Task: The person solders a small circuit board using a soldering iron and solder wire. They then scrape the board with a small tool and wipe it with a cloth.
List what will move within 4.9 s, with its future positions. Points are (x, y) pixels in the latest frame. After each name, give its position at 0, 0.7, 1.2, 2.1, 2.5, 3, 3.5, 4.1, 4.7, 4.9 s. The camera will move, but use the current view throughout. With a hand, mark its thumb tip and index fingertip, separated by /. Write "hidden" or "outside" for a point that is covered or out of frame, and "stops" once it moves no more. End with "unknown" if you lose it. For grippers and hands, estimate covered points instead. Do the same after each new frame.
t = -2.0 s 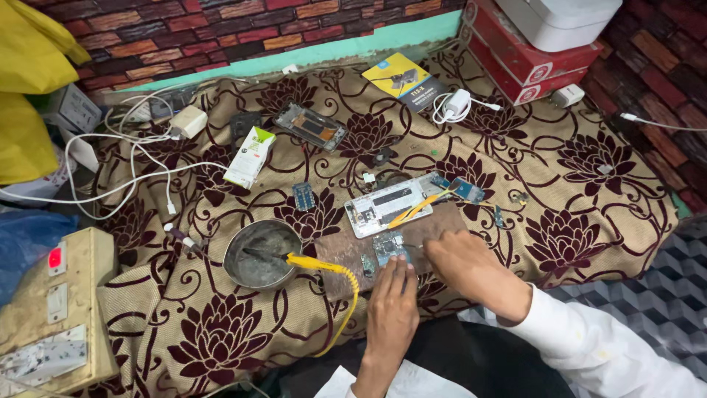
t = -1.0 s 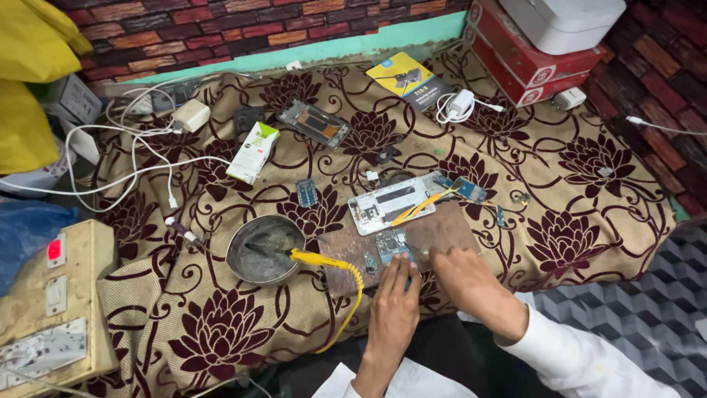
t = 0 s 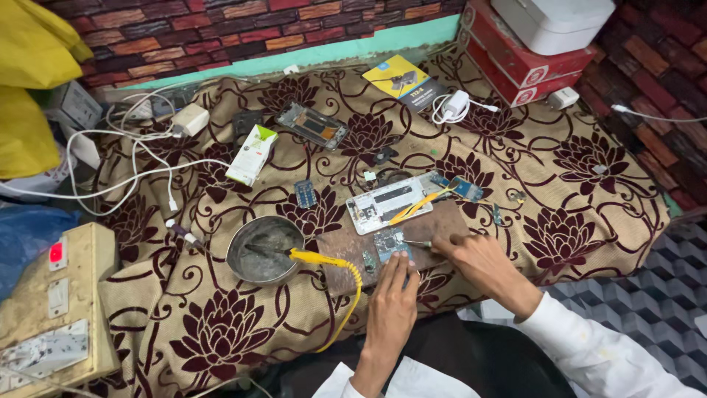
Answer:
small green-handled screwdriver: (431, 244) (428, 254) (428, 256) (423, 257) (423, 256) (424, 255) (432, 248) (431, 241) (423, 245) (429, 261)
right hand: (448, 252)/(438, 240) (429, 249)/(433, 257) (433, 260)/(435, 253) (424, 255)/(429, 262) (432, 268)/(435, 258) (424, 256)/(434, 261) (435, 249)/(441, 251) (449, 237)/(437, 227) (424, 246)/(430, 250) (429, 262)/(439, 263)

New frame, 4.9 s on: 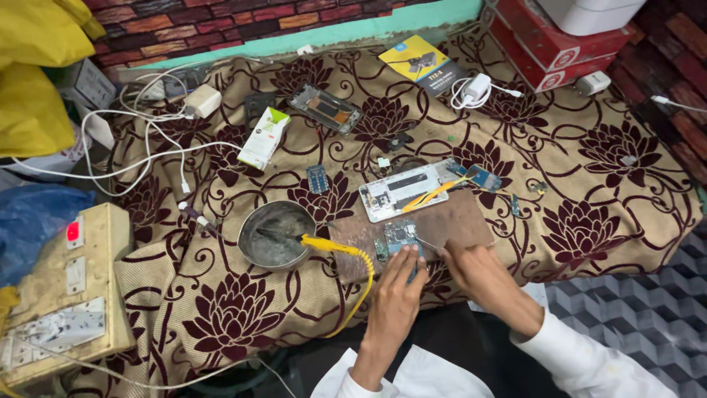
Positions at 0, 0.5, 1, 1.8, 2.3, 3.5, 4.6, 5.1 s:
small green-handled screwdriver: (441, 251) (435, 250) (434, 240) (429, 255) (429, 252) (426, 250) (426, 252) (425, 243)
right hand: (441, 252)/(451, 254) (447, 262)/(437, 243) (442, 253)/(442, 247) (446, 274)/(434, 243) (442, 269)/(436, 250) (434, 264)/(434, 239) stops

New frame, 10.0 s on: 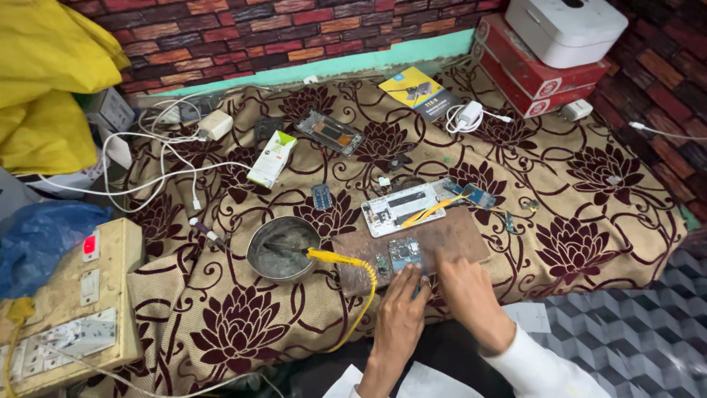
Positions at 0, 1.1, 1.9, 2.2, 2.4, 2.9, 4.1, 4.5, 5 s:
small green-handled screwdriver: (435, 258) (452, 228) (464, 235) stops
yellow toothbrush: (434, 209) (434, 209) (447, 219) (448, 219) (459, 210) (458, 253) (439, 257) (452, 261) (458, 260)
left hand: (417, 297)/(424, 280) (433, 299)/(427, 281) (423, 291)/(425, 274) (419, 287)/(425, 272) stops
right hand: (443, 272)/(438, 250) (455, 220)/(458, 207) (445, 208)/(458, 211) (442, 215)/(453, 204) (461, 204)/(458, 191) (478, 271)/(454, 246) (471, 275)/(437, 251) (480, 281)/(445, 255) (488, 284)/(452, 256)

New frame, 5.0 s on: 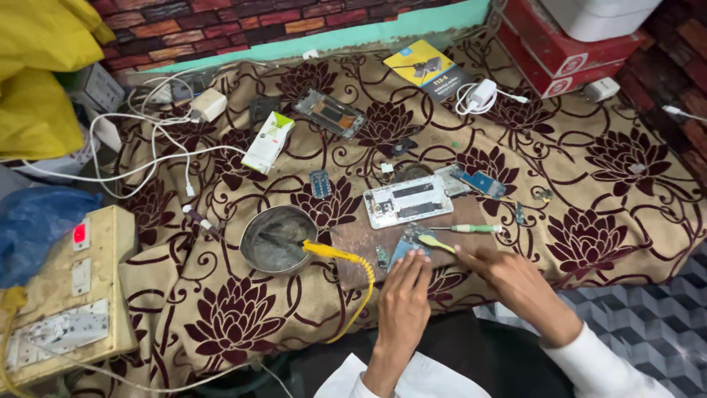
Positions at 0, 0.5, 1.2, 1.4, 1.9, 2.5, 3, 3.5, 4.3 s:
yellow toothbrush: (461, 253) (467, 254) (447, 235) (473, 252) (468, 244) (468, 246) (457, 245) (449, 245) (464, 261)
right hand: (491, 279)/(454, 249) (493, 282)/(459, 244) (475, 251)/(446, 224) (501, 276)/(467, 244) (495, 263)/(462, 234) (495, 274)/(464, 239) (483, 269)/(456, 238) (473, 265)/(444, 235) (487, 294)/(462, 248)

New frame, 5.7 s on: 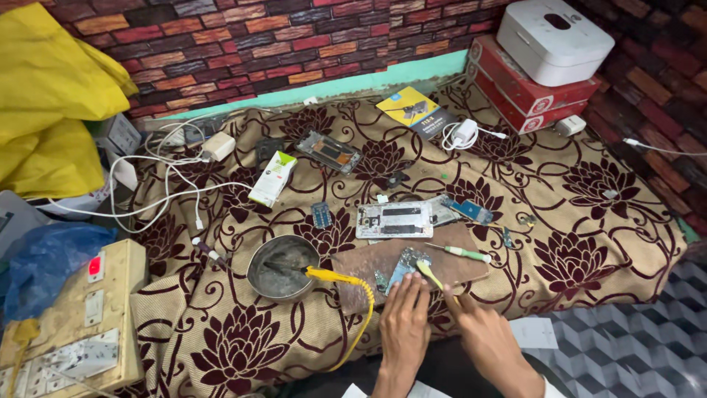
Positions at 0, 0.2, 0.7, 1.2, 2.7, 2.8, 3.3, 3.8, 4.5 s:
yellow toothbrush: (446, 292) (428, 269) (425, 270) (439, 273) (444, 281) (441, 283) (438, 280) stops
right hand: (470, 327)/(446, 280) (448, 295)/(429, 261) (448, 302)/(426, 265) (464, 294)/(439, 272) (458, 319)/(448, 276) (456, 321)/(446, 281) (445, 309)/(440, 282) (439, 309)/(438, 275) (449, 307)/(443, 272)

